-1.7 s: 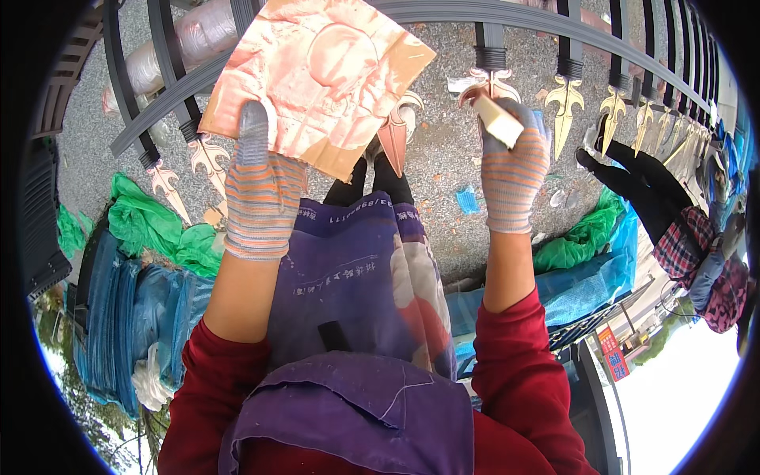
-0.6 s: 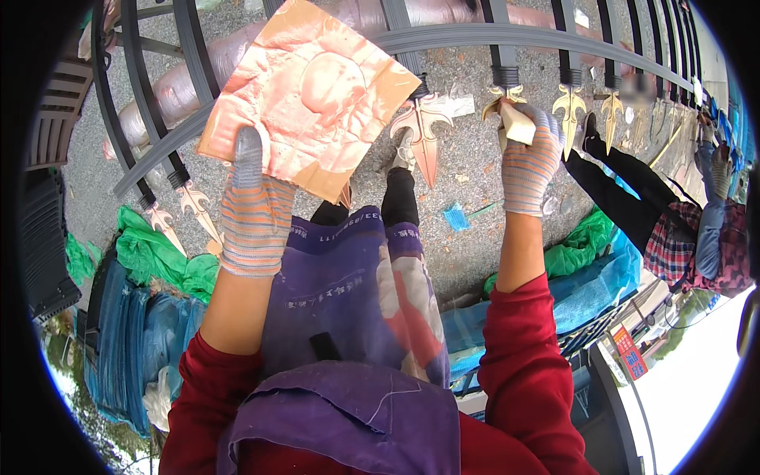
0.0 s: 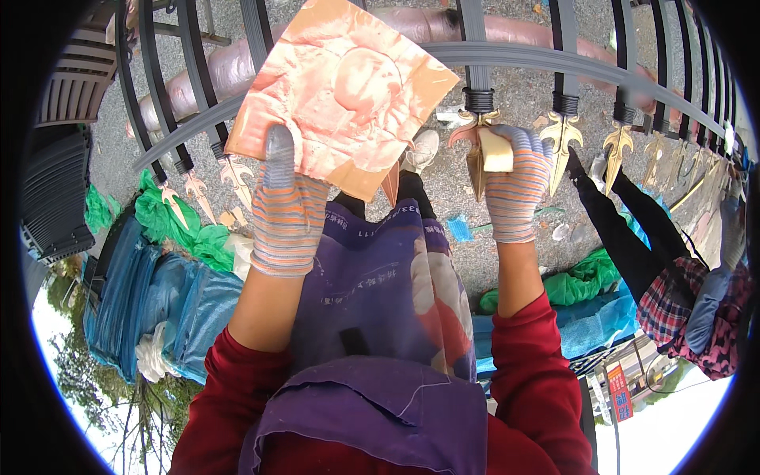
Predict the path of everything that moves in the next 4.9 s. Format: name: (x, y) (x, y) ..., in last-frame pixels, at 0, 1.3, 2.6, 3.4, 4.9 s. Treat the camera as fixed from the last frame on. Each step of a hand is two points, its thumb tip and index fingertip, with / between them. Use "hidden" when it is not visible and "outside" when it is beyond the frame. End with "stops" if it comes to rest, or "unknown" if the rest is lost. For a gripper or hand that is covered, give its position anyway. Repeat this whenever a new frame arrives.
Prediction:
copper-painted cardboard sheet: (342, 93) (350, 95) (356, 101) (361, 107) (361, 111)
yellow sponge with copper-stained tip: (494, 148) (533, 144) (530, 157) (490, 181) (511, 209)
left hand: (275, 129)/(289, 100) (281, 124)/(298, 104) (282, 128)/(303, 111) (309, 137)/(313, 114) (298, 134)/(313, 112)
right hand: (493, 152)/(496, 133) (519, 143)/(524, 129) (517, 164)/(522, 152) (491, 187)/(493, 169) (502, 196)/(511, 191)

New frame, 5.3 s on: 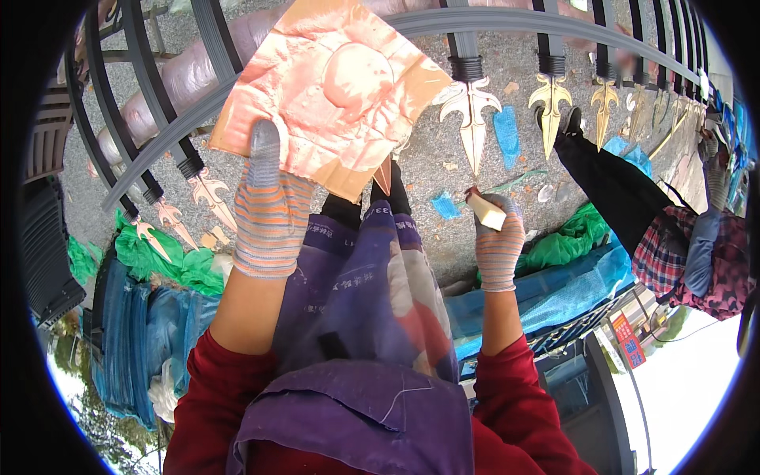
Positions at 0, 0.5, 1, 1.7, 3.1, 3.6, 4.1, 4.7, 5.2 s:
copper-painted cardboard sheet: (330, 93) (321, 90) (305, 87) (322, 83) (518, 110) (541, 99) outside outside outside
yellow sponge with copper-stained tip: (486, 210) (522, 126) (455, 157) (488, 140) (583, 175) (570, 177) (582, 111) (560, 110) (536, 140)
left hand: (259, 125)/(283, 102) (248, 126)/(271, 99) (235, 124)/(256, 98) (241, 119)/(266, 97) (479, 164)/(476, 115) (502, 141)/(505, 94) outside outside outside
right hand: (482, 199)/(486, 192) (515, 123)/(521, 112) (460, 149)/(458, 131) (483, 139)/(490, 126) (574, 169)/(588, 154) (568, 167)/(578, 151) (573, 111)/(577, 97) (551, 115)/(559, 96) (536, 130)/(543, 113)

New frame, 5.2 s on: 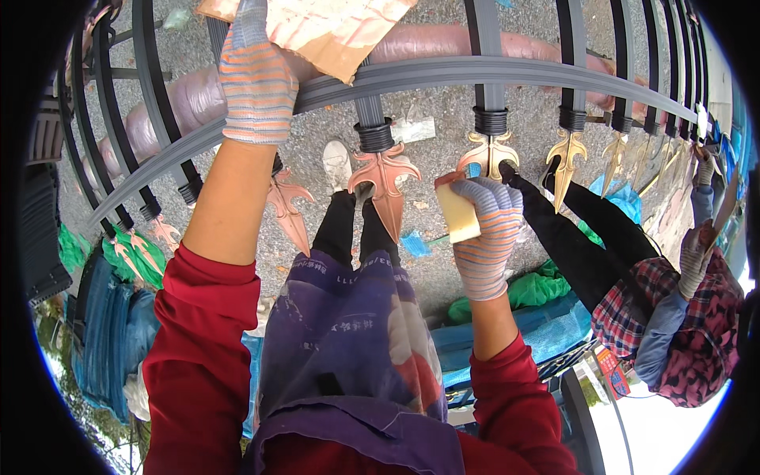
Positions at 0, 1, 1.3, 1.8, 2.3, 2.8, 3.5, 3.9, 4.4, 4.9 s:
copper-painted cardboard sheet: (318, 26) (315, 32) (312, 28) (301, 27) hidden hidden hidden hidden hidden (307, 20)
yellow sponge with copper-stained tip: (457, 208) (498, 174) (527, 169) (537, 157) (519, 184) (496, 197) (492, 207) (509, 211) (514, 200) (495, 197)
left hand: (246, 5)/outside (248, 3)/outside (234, 11)/outside (226, 16)/outside unknown
right hand: (462, 194)/(465, 178) (488, 169)/(497, 150) (512, 163)/(521, 149) (520, 157)/(530, 139) (515, 186)/(524, 170) (496, 201)/(501, 184) (487, 209)/(499, 194) (501, 215)/(510, 201) (508, 209)/(516, 193) (497, 207)/(501, 194)

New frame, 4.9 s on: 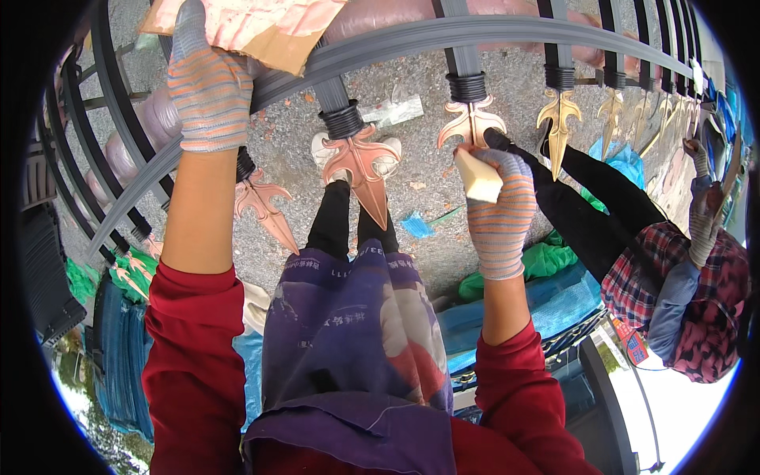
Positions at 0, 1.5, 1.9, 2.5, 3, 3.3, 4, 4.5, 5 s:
copper-painted cardboard sheet: (252, 21) outside outside outside outside outside (538, 3) (539, 6) (542, 10)
yellow sponge with copper-stained tip: (477, 173) (463, 204) (563, 161) (627, 71) (641, 58) (655, 129) (588, 131) (587, 124) (592, 125)
left hand: (181, 22)/(204, 1) (185, 28)/(201, 12) outside outside outside outside outside outside outside
right hand: (481, 184)/(484, 170) (463, 196)/(472, 177) (566, 162)/(574, 150) (623, 69)/(633, 49) (633, 53)/(640, 38) (638, 123)/(651, 109) (581, 122)/(595, 109) (579, 120)/(590, 108) (587, 118)/(596, 105)

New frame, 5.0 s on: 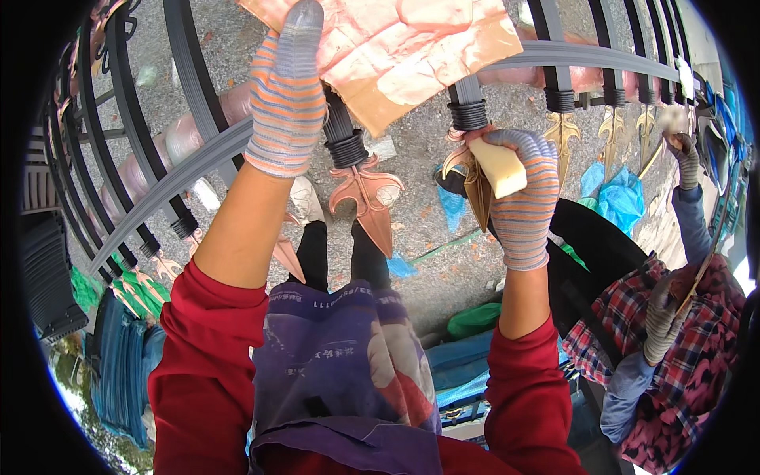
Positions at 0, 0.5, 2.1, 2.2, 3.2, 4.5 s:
copper-painted cardboard sheet: (392, 42) (391, 44) (400, 62) (400, 62) (414, 65) (405, 77)
yellow sponge with copper-stained tip: (496, 164) (537, 165) (475, 187) (484, 179) (486, 167) (497, 202)
left hand: (306, 20)/(306, 10) (298, 10)/(295, 6) outside outside outside outside
right hand: (491, 157)/(497, 138) (517, 165)/(524, 147) (467, 178)/(474, 160) (471, 177)/(480, 159) (481, 178)/(492, 157) (492, 206)/(502, 191)

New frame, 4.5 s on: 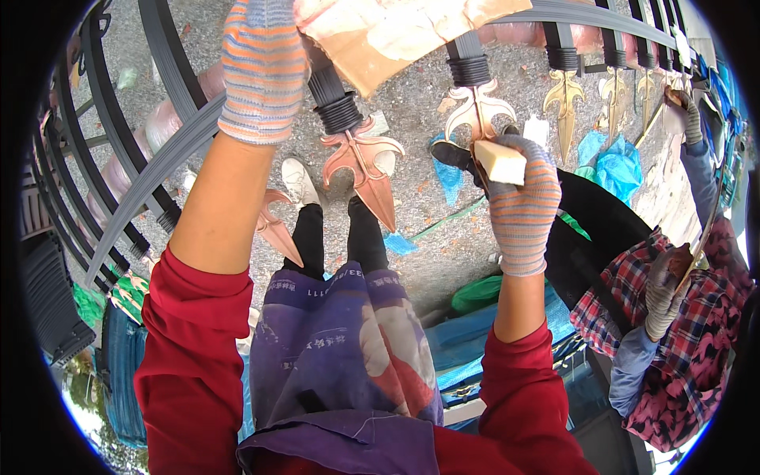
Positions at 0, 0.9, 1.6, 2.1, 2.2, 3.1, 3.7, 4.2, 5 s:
copper-painted cardboard sheet: (392, 24) (379, 24) outside outside outside outside outside outside outside
yellow sponge with copper-stained tip: (499, 162) (500, 178) (510, 191) (516, 157) (503, 141) (585, 141) (565, 53) (588, 55) outside
right hand: (494, 166)/(503, 149) (496, 189)/(506, 172) (501, 192)/(510, 179) (510, 162)/(522, 143) (512, 143)/(518, 127) (567, 136)/(564, 119) (540, 48)/(557, 31) (560, 42)/(576, 29) outside

